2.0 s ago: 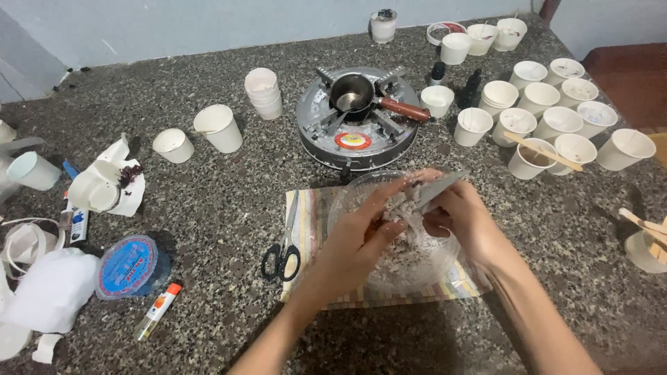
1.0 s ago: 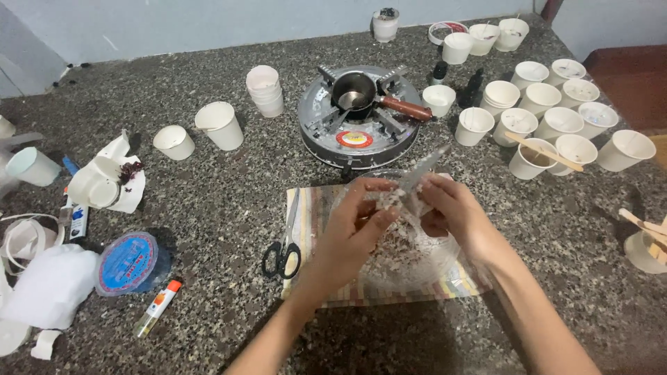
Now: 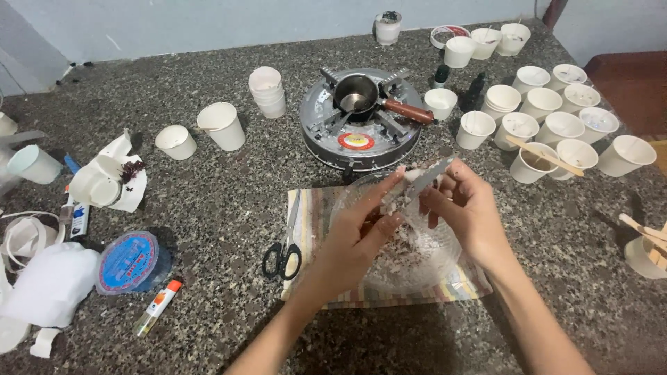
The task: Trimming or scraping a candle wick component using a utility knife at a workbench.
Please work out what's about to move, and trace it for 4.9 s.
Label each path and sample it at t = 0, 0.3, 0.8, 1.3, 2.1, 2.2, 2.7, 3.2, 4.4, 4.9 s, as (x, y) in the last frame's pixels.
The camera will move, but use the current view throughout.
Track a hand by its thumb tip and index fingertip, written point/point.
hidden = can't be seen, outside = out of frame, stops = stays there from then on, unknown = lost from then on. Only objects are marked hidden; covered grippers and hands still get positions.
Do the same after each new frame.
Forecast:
right hand: (423, 194)/(421, 179) (422, 187)/(427, 181) (420, 193)/(423, 184) (416, 198)/(421, 181) (412, 196)/(420, 187) (412, 200)/(420, 186) (422, 193)/(424, 183) (415, 199)/(418, 193) (406, 196)/(414, 193) (414, 190)/(417, 185)

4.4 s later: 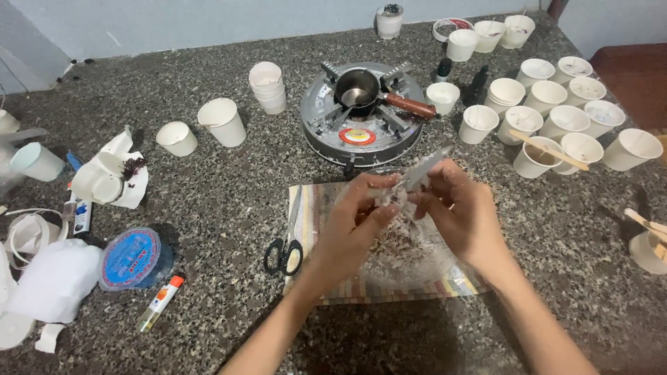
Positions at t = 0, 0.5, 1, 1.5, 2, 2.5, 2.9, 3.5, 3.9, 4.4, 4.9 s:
knife with yellow handle: (399, 190) (406, 195) (403, 194) (396, 186) (398, 195) (412, 204) (418, 211) (418, 201) (415, 200) (407, 192) (421, 202)
small white wax candle piece: (420, 180) (420, 175) (419, 178) (418, 185) (430, 180) (426, 179) (429, 178) (431, 172) (430, 174) (427, 191) (432, 173)
left hand: (395, 206)/(398, 186) (400, 211)/(401, 178) (398, 207)/(400, 182) (391, 201)/(395, 185) (394, 205)/(403, 176) (404, 221)/(416, 178) (409, 226)/(415, 179) (408, 221)/(412, 175) (407, 218)/(412, 170) (401, 211)/(402, 163) (414, 223)/(413, 177)
right hand: (407, 192)/(415, 189) (416, 185)/(419, 181) (414, 194)/(417, 192) (405, 194)/(413, 175) (440, 183)/(418, 164) (441, 174)/(426, 184) (438, 176)/(422, 171) (444, 180)/(432, 172) (441, 181)/(432, 177) (436, 181)/(416, 182) (448, 174)/(435, 177)

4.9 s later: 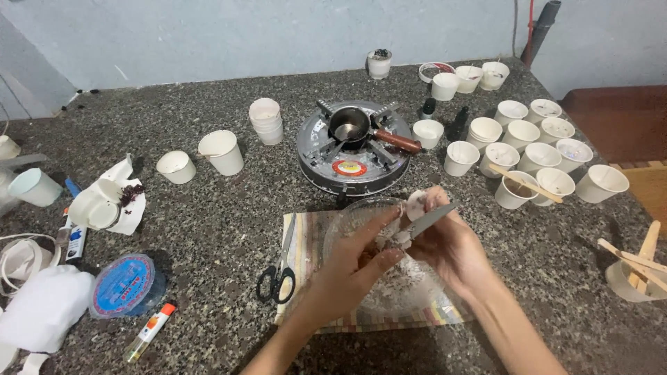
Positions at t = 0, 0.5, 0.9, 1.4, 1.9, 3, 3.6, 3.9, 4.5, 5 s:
knife with yellow handle: (405, 234) (404, 234) (400, 231) (401, 227) (395, 225) (393, 226) (389, 221) (389, 220) (392, 223) (386, 221)
small white wax candle piece: (417, 206) (420, 204) (411, 210) (414, 223) (412, 230) (411, 205) (412, 209) (411, 210) (413, 209) (408, 211)
left hand: (399, 254)/(398, 210) (399, 253)/(401, 207) (395, 249)/(398, 205) (396, 247)/(399, 211) (391, 242)/(395, 219) (391, 242)/(394, 199) (387, 237)/(391, 212) (386, 235)/(390, 209) (385, 239)/(391, 212) (382, 235)/(386, 219)
right hand: (432, 208)/(419, 210) (432, 212)/(420, 203) (426, 222)/(415, 213) (426, 213)/(416, 223) (415, 219)/(392, 211) (415, 210)/(420, 207) (411, 220)/(419, 215) (409, 220)/(416, 212) (416, 214)/(426, 207) (406, 219)/(415, 211)

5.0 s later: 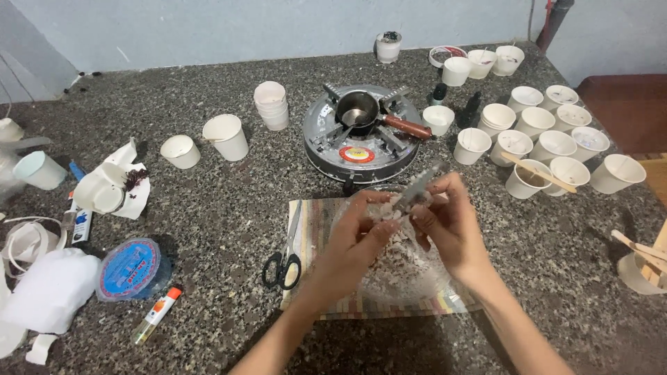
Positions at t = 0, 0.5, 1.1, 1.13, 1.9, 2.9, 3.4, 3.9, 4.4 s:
left hand: (393, 222)/(396, 205) (399, 229)/(406, 198) (394, 220)/(402, 201) (394, 220)/(401, 202) (400, 225)/(408, 196) stops
right hand: (417, 206)/(427, 197) (428, 197)/(439, 190) (419, 201)/(431, 192) (419, 202)/(431, 194) (426, 196)/(436, 192) (424, 202)/(430, 196) (424, 202)/(434, 197) (418, 203)/(425, 198) (417, 203)/(422, 200)

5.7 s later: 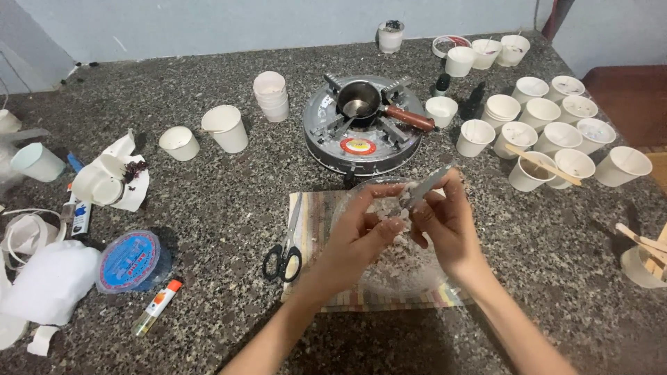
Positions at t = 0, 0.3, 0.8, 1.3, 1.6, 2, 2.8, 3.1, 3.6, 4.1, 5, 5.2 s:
knife with yellow handle: (402, 205) (399, 202) (392, 207) (378, 221) (365, 237) (365, 238) (385, 213) (403, 221) (407, 221) stops
small white wax candle piece: (415, 194) (414, 196) (413, 195) (405, 200) (430, 188) (432, 186) (436, 184) (427, 187) (430, 188) (424, 190) stops
left hand: (399, 219)/(405, 196) (397, 216)/(400, 202) (392, 210)/(398, 199) (389, 242)/(405, 226) (387, 207)/(394, 212) (389, 223)/(384, 199) (390, 196)/(409, 217) (408, 237)/(404, 188) (409, 235)/(413, 189) stops
right hand: (420, 200)/(425, 195) (414, 204)/(420, 198) (427, 192)/(422, 189) (421, 198)/(412, 191) (452, 180)/(436, 185) (449, 181)/(436, 188) (444, 180)/(420, 179) (435, 186)/(413, 189) (436, 181)/(420, 196) (429, 187)/(424, 205) stops

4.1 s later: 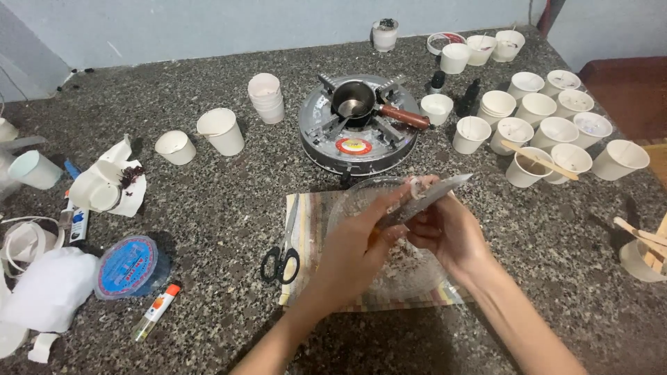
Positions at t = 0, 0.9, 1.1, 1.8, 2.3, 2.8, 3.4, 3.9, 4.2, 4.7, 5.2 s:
right hand: (423, 185)/(419, 203) (427, 183)/(415, 203) (427, 185)/(415, 206) (420, 201)/(419, 204) (425, 200)/(416, 199) (434, 184)/(416, 202) (423, 195)/(411, 201) (425, 201)/(422, 203) (417, 200)/(418, 209) (422, 187)/(406, 189) (425, 195)/(415, 192)

